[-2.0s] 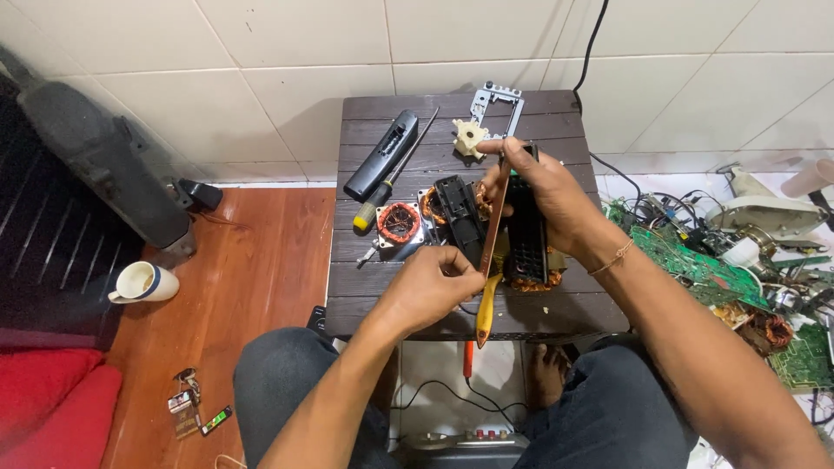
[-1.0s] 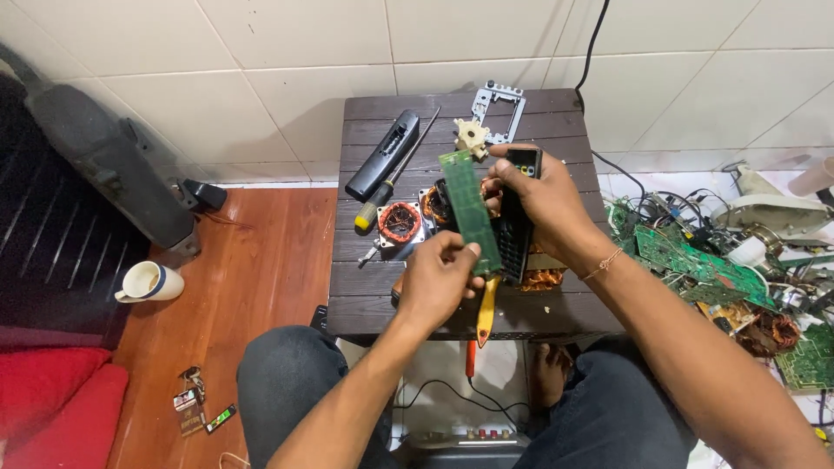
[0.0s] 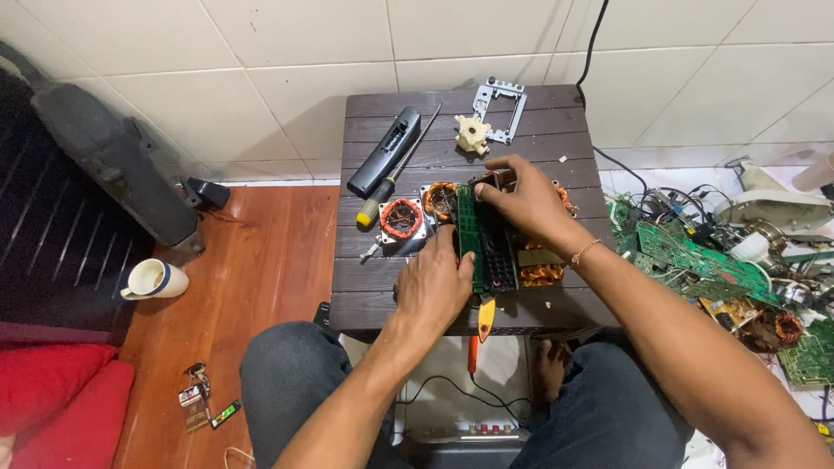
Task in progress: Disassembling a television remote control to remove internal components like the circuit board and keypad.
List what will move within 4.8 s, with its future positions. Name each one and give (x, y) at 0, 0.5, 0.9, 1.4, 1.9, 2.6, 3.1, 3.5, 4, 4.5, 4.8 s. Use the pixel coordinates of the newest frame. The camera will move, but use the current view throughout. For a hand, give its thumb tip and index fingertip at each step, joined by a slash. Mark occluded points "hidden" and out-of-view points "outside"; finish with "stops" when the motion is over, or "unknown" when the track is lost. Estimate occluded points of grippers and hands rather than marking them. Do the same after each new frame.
green circuit board: (469, 234) (471, 214) (479, 218) (492, 225) stops
black rubber keypad: (495, 234) (492, 216) (518, 184) (512, 203) (514, 204) (511, 210) (512, 209) (513, 207) (514, 226) hidden hidden
black remote front casing: (503, 251) (499, 270) stops
dark gray curved remote control: (384, 151) (384, 151) (384, 151) (384, 151) (384, 151) (390, 148) (390, 148) (391, 153) (452, 111) (482, 126) (487, 110)
left hand: (467, 258)/(453, 231) (466, 246)/(460, 216) (473, 256)/(467, 219) (490, 265)/(492, 228) (447, 216)/(447, 182) (393, 182)/(368, 161) (384, 173)/(364, 169) (384, 177)/(370, 171) (415, 139)/(408, 124) (470, 158)/(466, 149) (469, 162)/(462, 120)
right hand: (478, 190)/(488, 168) (489, 170)/(487, 147) (535, 133)/(528, 113) (521, 155)/(525, 134) (519, 153)/(523, 131) (495, 170)/(497, 152) (496, 169)/(502, 147) (498, 164)/(502, 142) (468, 136)/(463, 129) (488, 132)/(494, 118) (481, 130)/(494, 99)

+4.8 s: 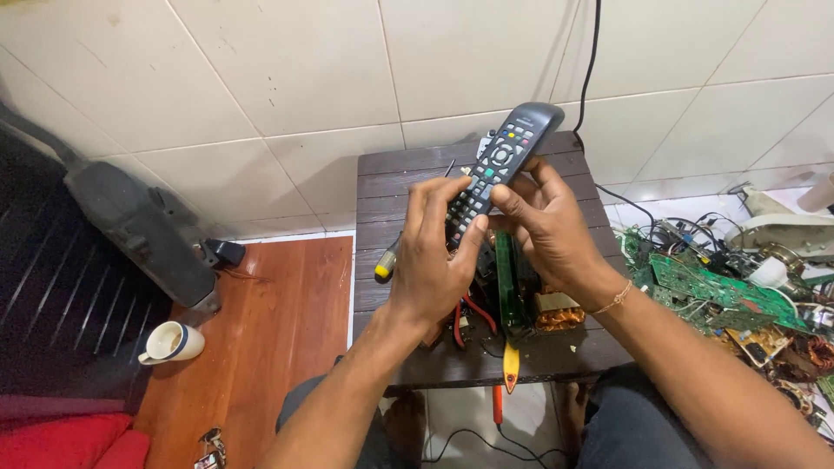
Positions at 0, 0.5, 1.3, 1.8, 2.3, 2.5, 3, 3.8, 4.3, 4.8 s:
dark gray curved remote control: (493, 171) (478, 181) (462, 194) (463, 200) (463, 202) (462, 202) (461, 203) (459, 203) stops
left hand: (479, 218)/(470, 180) (475, 210)/(457, 172) (459, 215)/(446, 174) (459, 219)/(443, 172) (454, 220)/(444, 179) (452, 216)/(443, 180) (461, 209)/(448, 172) (477, 215)/(448, 169) (470, 211)/(452, 185) (474, 207)/(455, 185)
right hand: (488, 188)/(497, 157) (463, 217)/(478, 189) (459, 232)/(465, 205) (465, 237)/(471, 212) (463, 236)/(464, 209) (463, 234)/(459, 206) (462, 229)/(459, 205) (470, 225)/(465, 203) (465, 236)/(464, 218) (464, 233)/(466, 219)

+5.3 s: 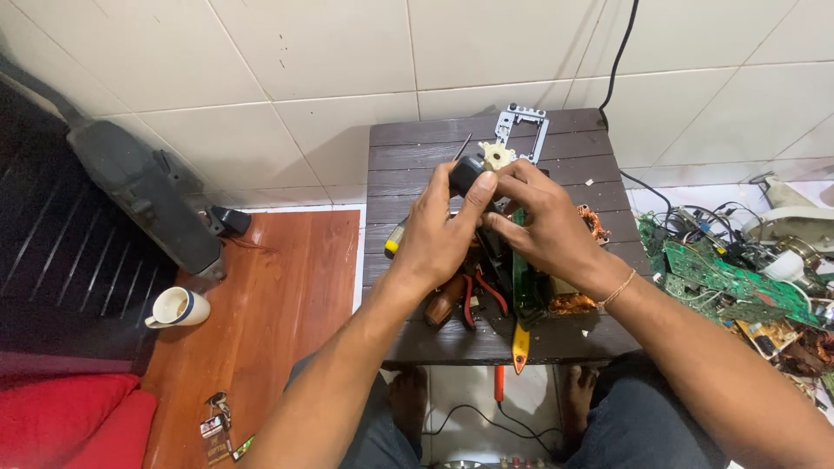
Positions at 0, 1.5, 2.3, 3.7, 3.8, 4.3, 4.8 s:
left hand: (493, 178)/(477, 171) (502, 191)/(476, 181) (502, 194)/(475, 184) (508, 208)/(478, 188) (509, 207)/(477, 188) (506, 202)/(478, 169) (503, 206)/(479, 160)

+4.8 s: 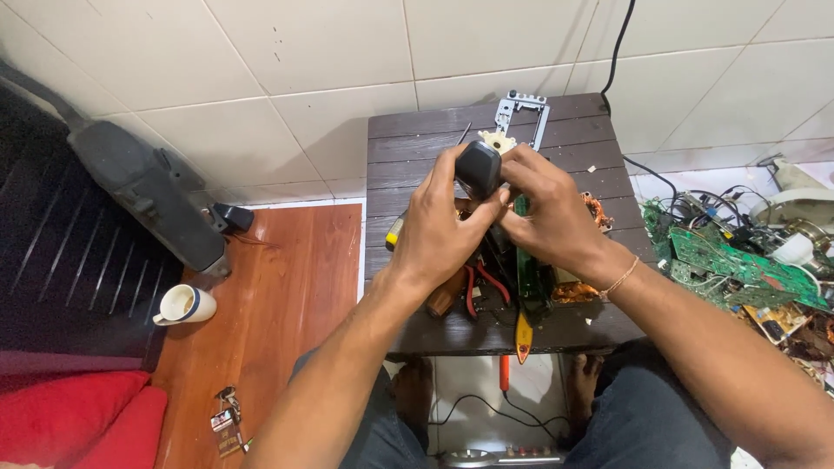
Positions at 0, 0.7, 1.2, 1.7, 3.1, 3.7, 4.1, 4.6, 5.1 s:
dark gray curved remote control: (478, 180) (469, 171) (464, 167) (447, 160) (451, 163) stops
left hand: (502, 194)/(476, 148) (483, 175)/(458, 139) (491, 171)/(452, 129) (470, 158)/(438, 124) (478, 163)/(441, 133) (484, 166)/(442, 134) (483, 169)/(442, 136) (479, 167)/(440, 135) (483, 168)/(446, 141)
right hand: (489, 198)/(485, 185) (477, 201)/(476, 156) (475, 207)/(474, 181) (476, 205)/(472, 183) (474, 208)/(472, 201) (472, 211)/(475, 204) (464, 211)/(464, 209) stops

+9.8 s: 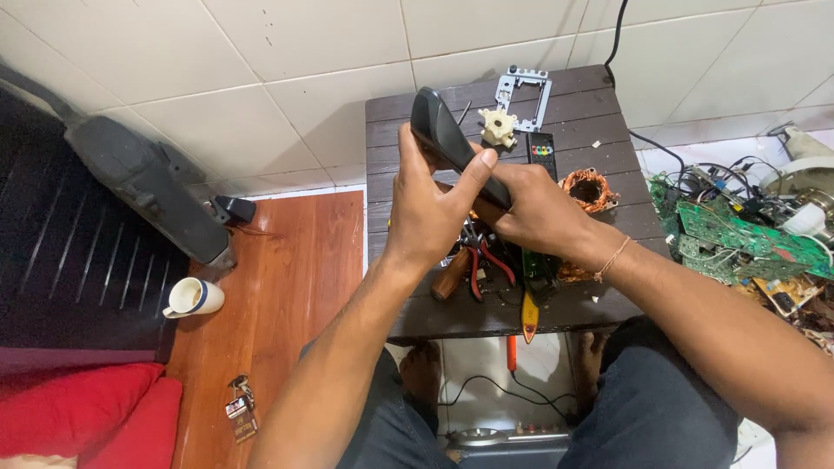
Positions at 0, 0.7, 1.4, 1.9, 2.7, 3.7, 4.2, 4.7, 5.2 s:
left hand: (489, 155)/(450, 135) (488, 156)/(449, 139) (489, 160)/(451, 141) (491, 161)/(453, 140) (496, 162)/(457, 144) stops
right hand: (469, 201)/(473, 198) (466, 205)/(473, 204) (474, 211)/(479, 210) (480, 216)/(482, 213) (494, 218)/(491, 213) (485, 215)/(485, 211) (483, 215)/(484, 213) (472, 213)/(470, 210) (467, 212)/(475, 213)

